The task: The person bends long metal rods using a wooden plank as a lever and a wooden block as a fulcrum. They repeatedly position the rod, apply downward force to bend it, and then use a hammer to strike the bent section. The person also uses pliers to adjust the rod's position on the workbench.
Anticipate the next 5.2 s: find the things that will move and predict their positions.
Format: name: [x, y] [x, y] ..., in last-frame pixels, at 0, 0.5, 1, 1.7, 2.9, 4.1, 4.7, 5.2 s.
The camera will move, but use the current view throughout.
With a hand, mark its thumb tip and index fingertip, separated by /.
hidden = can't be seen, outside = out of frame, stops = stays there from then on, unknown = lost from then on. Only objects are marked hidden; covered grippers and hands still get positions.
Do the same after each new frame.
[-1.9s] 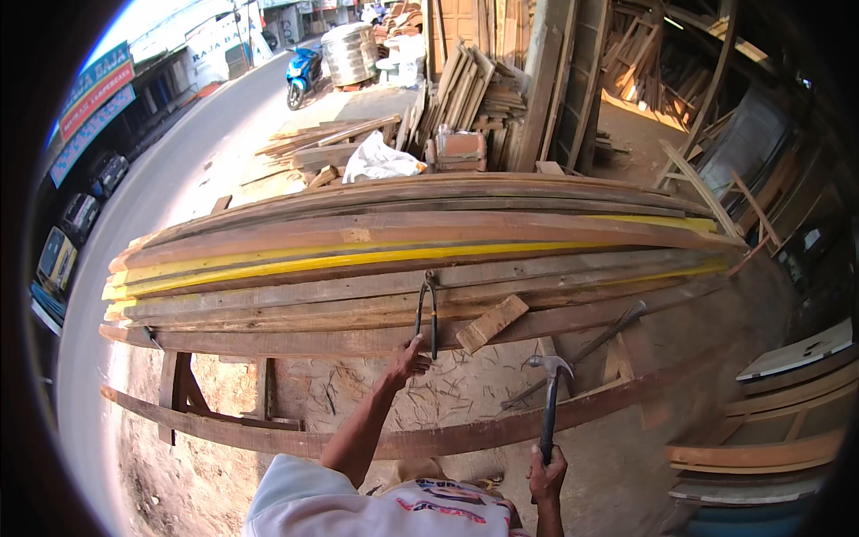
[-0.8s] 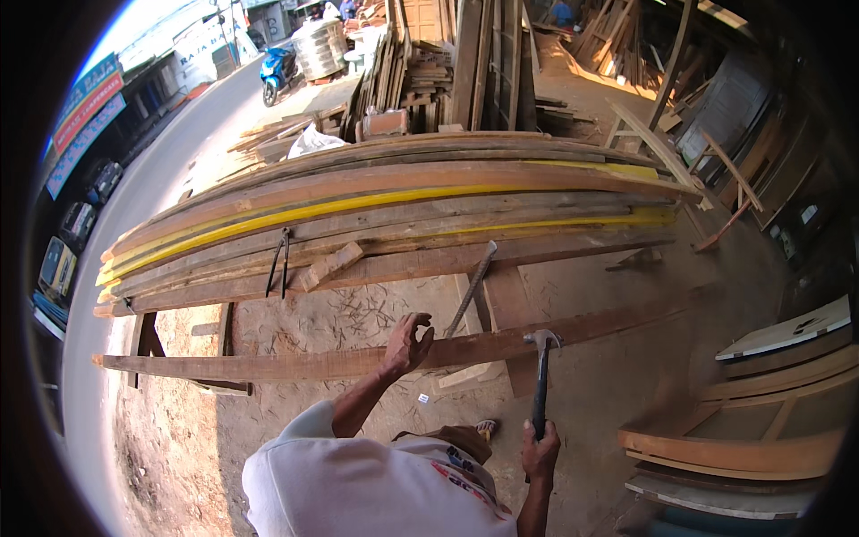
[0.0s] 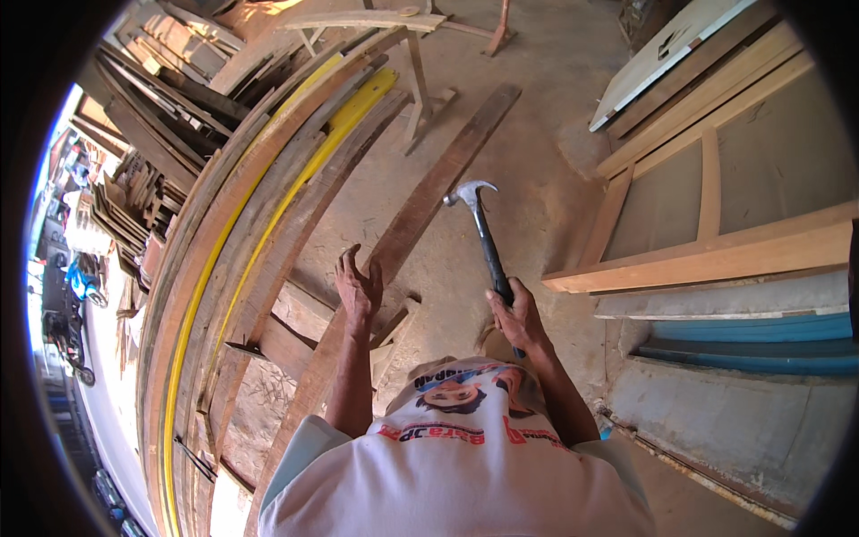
claw hammer with black handle: [490, 252] [478, 189] [451, 144] [479, 64] [492, 40] [523, 43] [508, 46] [499, 56]
left hand: [373, 261]/[358, 249] [381, 266]/[371, 270] [388, 275]/[372, 277] [468, 209]/[463, 235] [501, 139]/[498, 163] [492, 112]/[486, 126] [494, 99]/[485, 112] [490, 107]/[484, 119]
right hand: [487, 293]/[497, 300] [499, 218]/[510, 225] [482, 145]/[480, 146] [482, 51]/[471, 69] [468, 16]/[474, 22] [525, 45]/[525, 48] [514, 49]/[513, 53] [487, 61]/[494, 61]

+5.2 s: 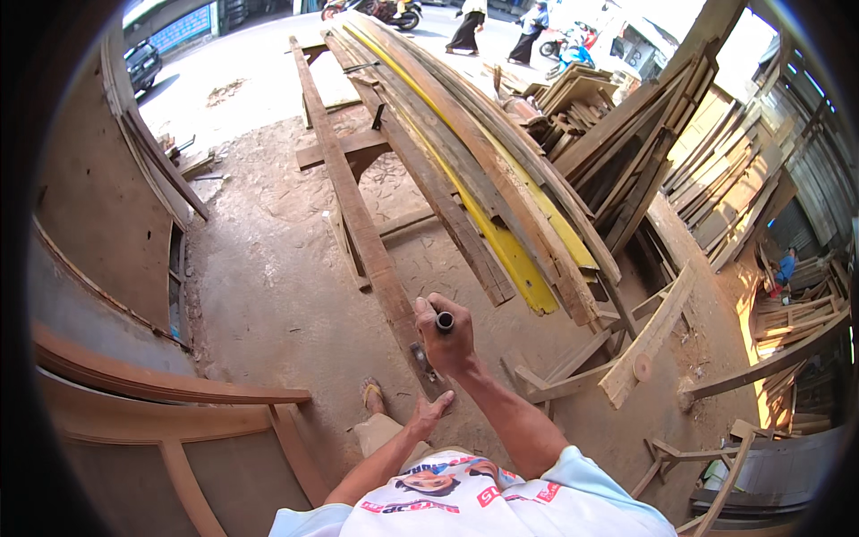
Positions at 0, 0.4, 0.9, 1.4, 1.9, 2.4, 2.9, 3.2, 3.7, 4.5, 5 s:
claw hammer with black handle: [434, 341] [431, 327] [420, 317] [403, 325] [401, 348] [399, 287] [374, 272] [394, 285] [423, 291] [406, 264] [429, 292]
left hand: [451, 395]/[448, 392] [449, 387]/[446, 383] [445, 380]/[445, 385] [435, 372]/[431, 368] [428, 364]/[414, 357] [432, 357]/[418, 356] [421, 355]/[404, 358] [425, 361]/[424, 367] [387, 365]/[376, 367] [278, 357]/[276, 365] [270, 303]/[268, 311]
right hand: [420, 307]/[429, 329] [425, 289]/[432, 313] [414, 269]/[421, 291] [420, 275]/[421, 300] [407, 254]/[406, 279] [414, 223]/[410, 242] [385, 231]/[388, 251] [413, 250]/[415, 264] [455, 271]/[451, 281] [450, 235]/[431, 256] [486, 255]/[463, 266]

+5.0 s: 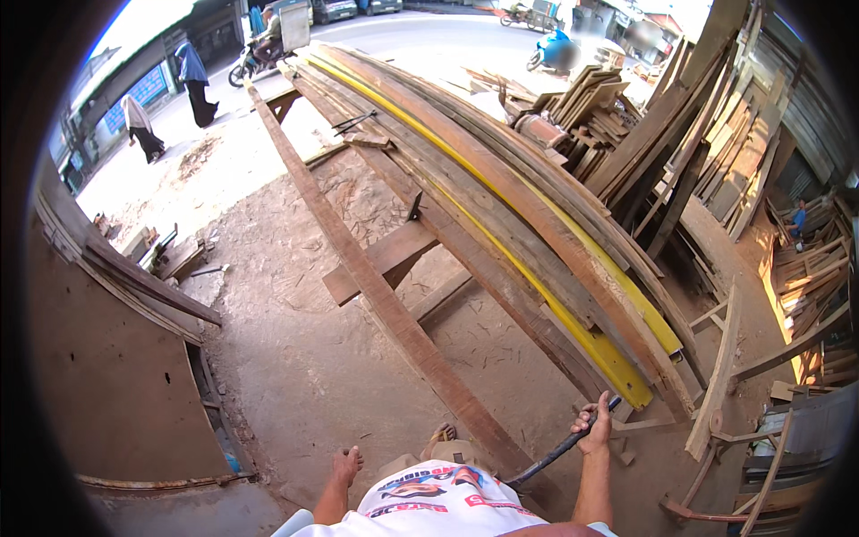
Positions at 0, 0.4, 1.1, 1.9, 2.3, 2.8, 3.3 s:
claw hammer with black handle: [564, 447] [545, 436] [482, 294] [478, 218] stops
long ribbed metal rod (pry bar): [415, 207] [415, 207] [415, 207] [380, 209] [357, 208] [349, 208] [335, 142]
left hand: [354, 448]/[353, 453] [336, 424]/[335, 431] [286, 336]/[286, 343] [307, 273]/[306, 280] [319, 225]/[321, 218] [358, 233]/[369, 217] [356, 147]/[358, 152]
right hand: [609, 394]/[585, 407] [603, 380]/[575, 390] [536, 256]/[516, 264] [420, 205]/[433, 209] [377, 218]/[385, 213] [343, 202]/[359, 201] [344, 218]/[364, 223]

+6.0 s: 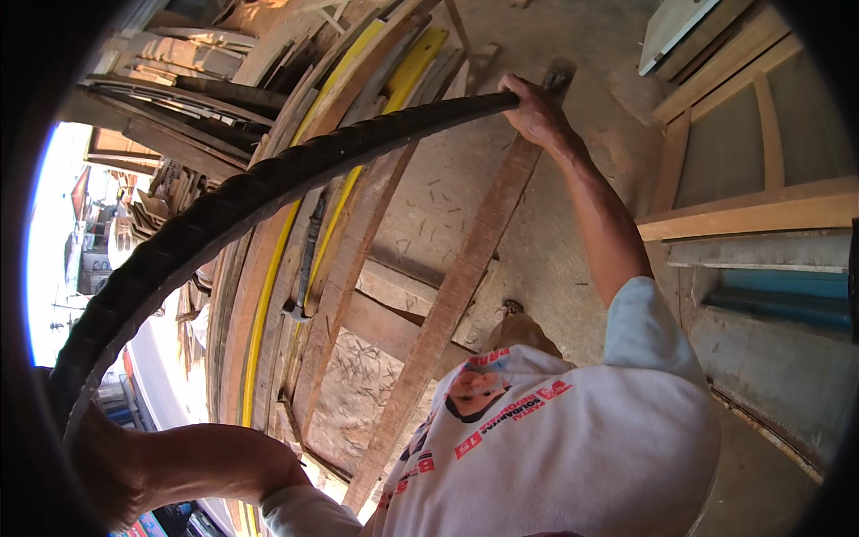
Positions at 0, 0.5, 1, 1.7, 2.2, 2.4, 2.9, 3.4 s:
long ribbed metal rod (pry bar): [315, 161] [418, 255] [350, 375] [365, 363] [348, 340] [374, 366] [386, 368] [398, 354]
right hand: [501, 100]/[505, 92] [489, 152]/[500, 141] [391, 371]/[386, 325] [397, 360]/[400, 327] [382, 330]/[395, 300] [401, 349]/[398, 319] [402, 359]/[401, 330] [420, 364]/[419, 335]

